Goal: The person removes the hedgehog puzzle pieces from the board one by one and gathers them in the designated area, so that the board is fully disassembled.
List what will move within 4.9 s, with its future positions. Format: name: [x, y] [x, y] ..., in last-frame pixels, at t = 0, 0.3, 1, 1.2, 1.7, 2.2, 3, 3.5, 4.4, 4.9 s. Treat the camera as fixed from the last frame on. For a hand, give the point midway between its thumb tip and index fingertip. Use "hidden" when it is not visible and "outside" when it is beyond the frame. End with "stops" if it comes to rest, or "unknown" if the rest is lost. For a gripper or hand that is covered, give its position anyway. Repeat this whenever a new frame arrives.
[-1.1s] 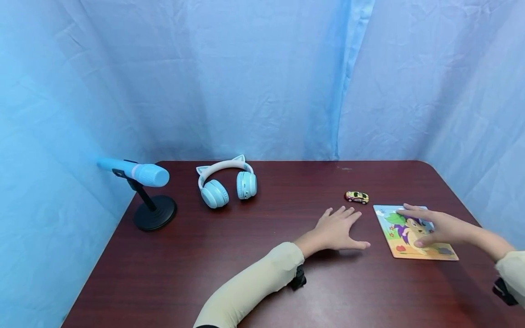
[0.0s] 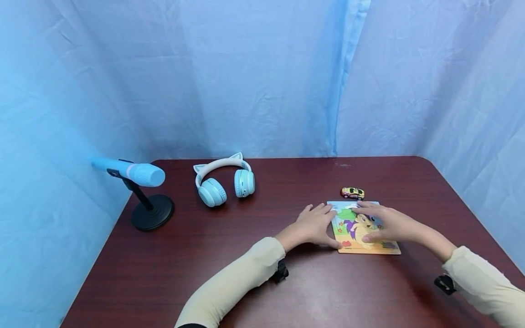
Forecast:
hedgehog puzzle board: [363, 227] [346, 225] [313, 210] [309, 207] [302, 204] [302, 204] [299, 209] stops
yellow toy car: [353, 193] [353, 193] [340, 187] [342, 187] [342, 187] [342, 187] [342, 187] hidden hidden hidden
left hand: [344, 226] [326, 223] [295, 209] [292, 207] [288, 204] [288, 205] [286, 210] stops
right hand: [359, 224] [347, 224] [316, 209] [312, 206] [307, 203] [307, 202] [310, 196] stops

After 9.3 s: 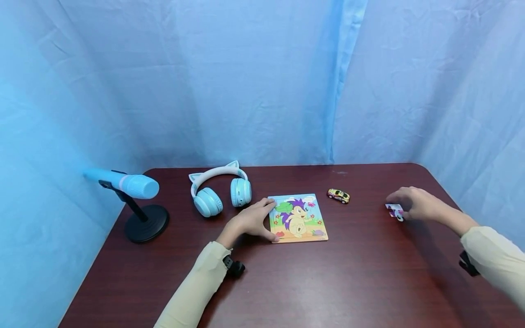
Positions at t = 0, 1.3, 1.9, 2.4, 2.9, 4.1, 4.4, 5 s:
purple and green puzzle piece: [295, 202] [295, 202] [296, 203] [296, 203] [295, 202] [295, 202] [302, 202] [336, 204]
right hand: [395, 206] [301, 204] [298, 205] [298, 205] [298, 204] [299, 204] [307, 203] [341, 203]

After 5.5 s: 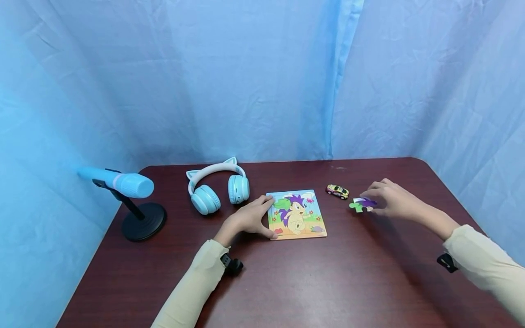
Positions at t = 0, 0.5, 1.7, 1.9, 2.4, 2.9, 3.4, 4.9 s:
purple and green puzzle piece: [363, 204] [369, 209] [374, 209] stops
right hand: [367, 203] [374, 208] [378, 208] [378, 208] [372, 207] [338, 202] [299, 202] [284, 203]

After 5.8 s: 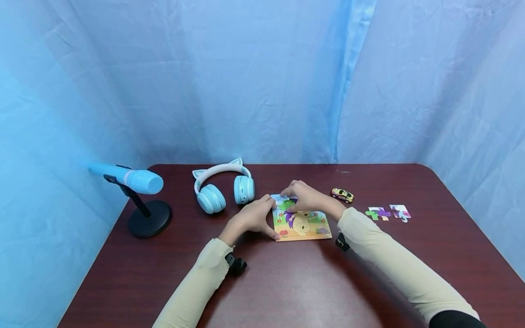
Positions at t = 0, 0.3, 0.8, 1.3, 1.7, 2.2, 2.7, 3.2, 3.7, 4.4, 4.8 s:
blue and green puzzle piece: [284, 204] [284, 204] [284, 204] [285, 204] [299, 203] [331, 209] [350, 213] [356, 215] stops
right hand: [287, 203] [287, 204] [288, 206] [289, 206] [302, 204] [333, 208] [353, 212] [358, 214] [358, 213] [357, 211] [344, 210]

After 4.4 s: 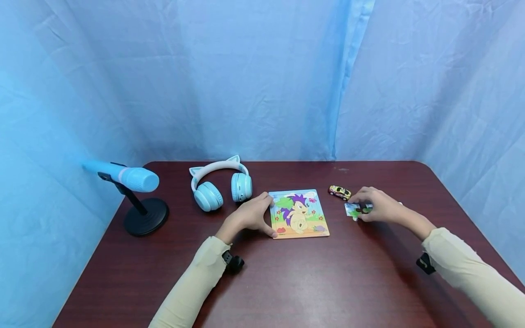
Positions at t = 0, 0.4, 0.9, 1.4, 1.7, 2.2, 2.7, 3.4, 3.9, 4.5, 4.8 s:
green and tan puzzle piece: [314, 212] [314, 212] [314, 212] [313, 212] [312, 212] [311, 212] [311, 211] [312, 212] [312, 212] [314, 211] [329, 207]
right hand: [355, 208] [342, 208] [319, 212] [310, 212] [308, 212] [308, 213] [308, 212] [310, 211] [313, 211] [317, 209] [332, 206]

